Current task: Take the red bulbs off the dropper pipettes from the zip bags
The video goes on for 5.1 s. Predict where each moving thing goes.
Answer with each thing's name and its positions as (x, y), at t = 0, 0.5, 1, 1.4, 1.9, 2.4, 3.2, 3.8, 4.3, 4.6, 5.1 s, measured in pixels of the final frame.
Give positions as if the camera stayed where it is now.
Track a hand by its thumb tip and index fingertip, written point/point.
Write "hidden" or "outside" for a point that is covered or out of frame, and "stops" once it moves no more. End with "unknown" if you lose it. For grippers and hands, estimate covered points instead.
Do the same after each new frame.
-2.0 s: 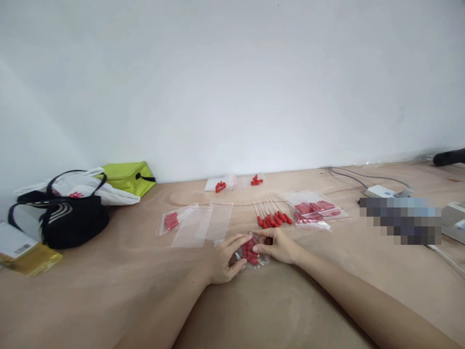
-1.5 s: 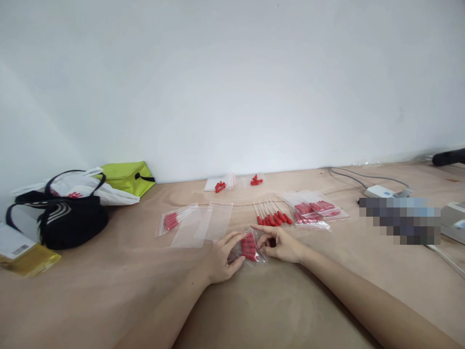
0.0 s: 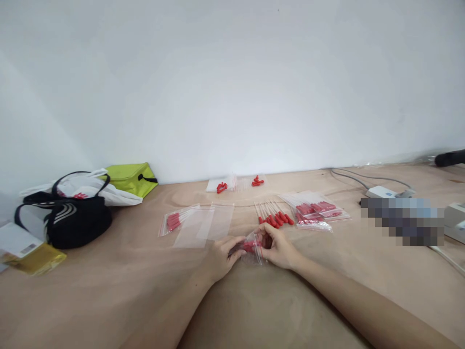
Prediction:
clear zip bag: (249, 248) (250, 248) (250, 251) (252, 257) (252, 257) (249, 257) (249, 258) (250, 263) (252, 262) (246, 262) (203, 221)
dropper pipette with red bulb: (256, 243) (264, 241) (282, 204) (250, 217) stops
bunch of red-bulb pipettes: (248, 247) (249, 247) (250, 247) (251, 249) (251, 249) (249, 255) (256, 252) (265, 251) (271, 240) (279, 222) (271, 204)
left hand: (244, 251)/(247, 240) (242, 250)/(246, 241) (242, 257)/(246, 242) (242, 268)/(250, 245) (242, 267)/(249, 244) (242, 269)/(249, 240) (244, 272)/(250, 237) (246, 277)/(250, 239) (241, 257)/(242, 234) (237, 256)/(237, 249) (205, 223)/(201, 207)
right hand: (253, 249)/(255, 237) (259, 245)/(260, 242) (278, 206)/(281, 207) (249, 223)/(251, 223) (266, 233)/(264, 235) (259, 269)/(251, 253) (259, 260)/(262, 253) (270, 260)/(268, 259) (273, 244)/(268, 240) (278, 219)/(279, 221) (272, 205)/(267, 200)

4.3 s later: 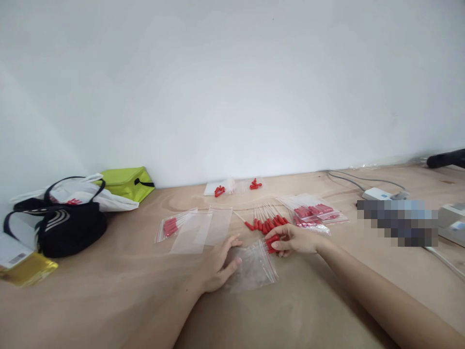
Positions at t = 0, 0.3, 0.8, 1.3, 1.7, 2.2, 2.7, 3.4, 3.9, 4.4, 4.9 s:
clear zip bag: (251, 268) (244, 267) (201, 226) (197, 228) stops
clear zip bag: (175, 224) (175, 224) (175, 224) (175, 224) (175, 224) (175, 224) (174, 225) (220, 241) (233, 256) (235, 264) (241, 262)
dropper pipette with red bulb: (246, 223) (246, 223) (246, 223) (246, 223) (246, 223) (245, 223) (229, 222) (229, 222) (229, 221) (245, 228) (245, 228)
bunch of red-bulb pipettes: (270, 244) (278, 226) (270, 207) (259, 220) (259, 219) (256, 223) stops
bunch of red-bulb pipettes: (171, 227) (171, 227) (171, 227) (171, 227) (171, 227) (171, 227) (171, 228) (200, 242) (234, 259) (244, 260) (247, 261)
left hand: (240, 263)/(241, 238) (236, 262)/(236, 254) (203, 228)/(199, 212) (211, 235)/(207, 222) (234, 224)/(234, 218) (242, 218)/(247, 214) (176, 219)/(167, 218) (220, 239)/(226, 240) (226, 225)/(230, 226) (227, 225)/(232, 223) (253, 263)/(257, 247)
right hand: (272, 248)/(267, 244) (277, 223)/(278, 224) (271, 208)/(266, 203) (254, 228)/(252, 224) (253, 229)/(252, 223) (251, 233)/(249, 223) (250, 232)/(252, 223) (247, 248)/(245, 233) (250, 268)/(239, 259) (263, 264)/(255, 270) (262, 256)/(263, 260)

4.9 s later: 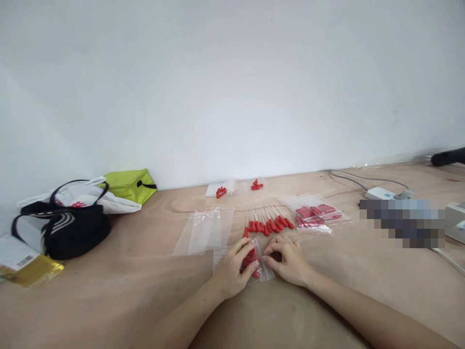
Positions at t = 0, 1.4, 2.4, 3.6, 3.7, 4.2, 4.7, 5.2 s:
clear zip bag: (243, 264) (241, 272) (241, 276) (238, 282) (240, 281) (248, 274) (253, 263) (251, 263)
bunch of red-bulb pipettes: (249, 262) (248, 274) (245, 283) (248, 279) (249, 275) (251, 273) (254, 261) (253, 263)
left hand: (256, 264)/(259, 248) (253, 257)/(254, 265) (255, 268)/(250, 274) (251, 266)/(251, 272) (251, 268)/(255, 263) (240, 283)/(246, 259) (246, 269)/(250, 250) (246, 267)/(248, 253)
right hand: (264, 256)/(266, 260) (264, 260)/(264, 260) (257, 264)/(263, 277) (263, 271)/(265, 277) (267, 273)/(269, 277) (262, 265)/(260, 266) (263, 275)/(255, 249) (258, 280)/(253, 257)

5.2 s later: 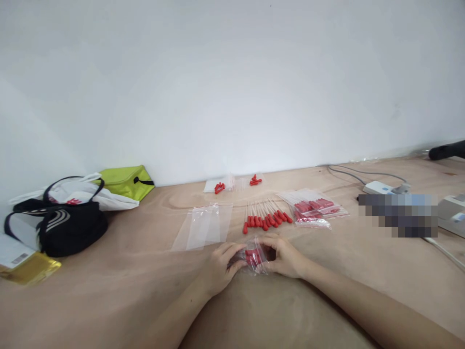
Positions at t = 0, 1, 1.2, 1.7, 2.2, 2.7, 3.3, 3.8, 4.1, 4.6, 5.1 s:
clear zip bag: (249, 258) (253, 256) (253, 256) (253, 256) (253, 256) (250, 256) (253, 258) (252, 263) (249, 267) (244, 272) (234, 255)
dropper pipette with red bulb: (257, 254) (289, 200) (274, 204) (262, 217) (262, 218) (262, 218) (262, 218) (262, 218) hidden hidden hidden
bunch of red-bulb pipettes: (251, 258) (254, 257) (254, 257) (255, 257) (255, 256) (259, 254) (268, 241) (278, 218) (294, 196) (273, 217) (272, 217)
left hand: (244, 262)/(247, 248) (243, 261)/(246, 247) (242, 261)/(246, 247) (243, 263)/(247, 248) (243, 262)/(247, 247) (242, 261)/(247, 246) (243, 268)/(249, 247) (245, 278)/(253, 253) (242, 279)/(251, 258) (234, 254)/(235, 244) (223, 244)/(221, 249)
right hand: (256, 274)/(252, 251) (292, 202)/(292, 201) (277, 207)/(272, 205) (264, 222)/(257, 217) (265, 260)/(261, 253) (264, 265)/(265, 256) (267, 253)/(268, 247) (279, 221)/(279, 221) (295, 199)/(293, 197) (276, 220)/(268, 216) (274, 221)/(270, 213)

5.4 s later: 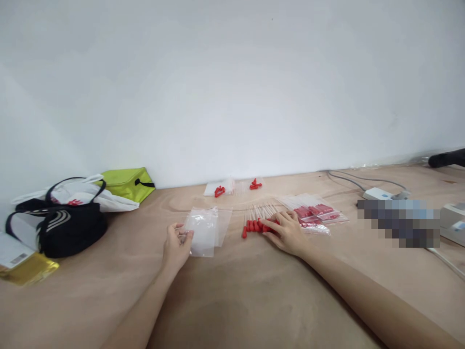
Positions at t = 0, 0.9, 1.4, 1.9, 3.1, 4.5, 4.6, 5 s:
clear zip bag: (201, 234) (196, 231) (195, 228) (193, 228) (190, 236) stops
clear zip bag: (300, 208) (300, 208) (299, 208) (301, 206) (242, 289) (237, 281) (237, 281) (236, 286)
left hand: (193, 230)/(184, 225) (207, 240)/(206, 228) (201, 238)/(200, 229) (200, 235)/(200, 229) (249, 260)/(262, 253) (253, 260)/(259, 261) (253, 262)/(259, 263) (253, 262)/(255, 271)
right hand: (266, 232)/(261, 223) (233, 235)/(236, 235) (295, 223)/(294, 213) (317, 200)/(314, 200) (253, 270)/(258, 248) (262, 268)/(258, 273) (263, 267)/(258, 272) (264, 271)/(264, 278)

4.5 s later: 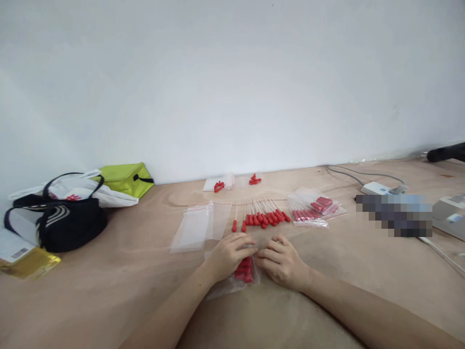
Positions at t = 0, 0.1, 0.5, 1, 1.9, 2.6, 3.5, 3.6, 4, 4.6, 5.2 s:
clear zip bag: (236, 272) (236, 272) (236, 277) (236, 278) (238, 276) (245, 265) (250, 255) (249, 256) (251, 253) (252, 253) (254, 256)
red-bulb dropper pipettes: hidden hidden hidden hidden hidden hidden (256, 252) (257, 251) (257, 249) (266, 239) (277, 194)
left hand: (252, 253)/(258, 254) (252, 254)/(258, 255) (252, 254)/(254, 263) (253, 256)/(251, 264) unknown
right hand: (261, 260)/(257, 265) (261, 260)/(257, 264) (263, 263)/(263, 270) (262, 266)/(260, 270) (259, 264)/(264, 271) (266, 257)/(256, 260) (259, 262)/(253, 254) (258, 268)/(252, 256) (263, 259)/(259, 256) (267, 244)/(264, 237) (285, 196)/(286, 192)

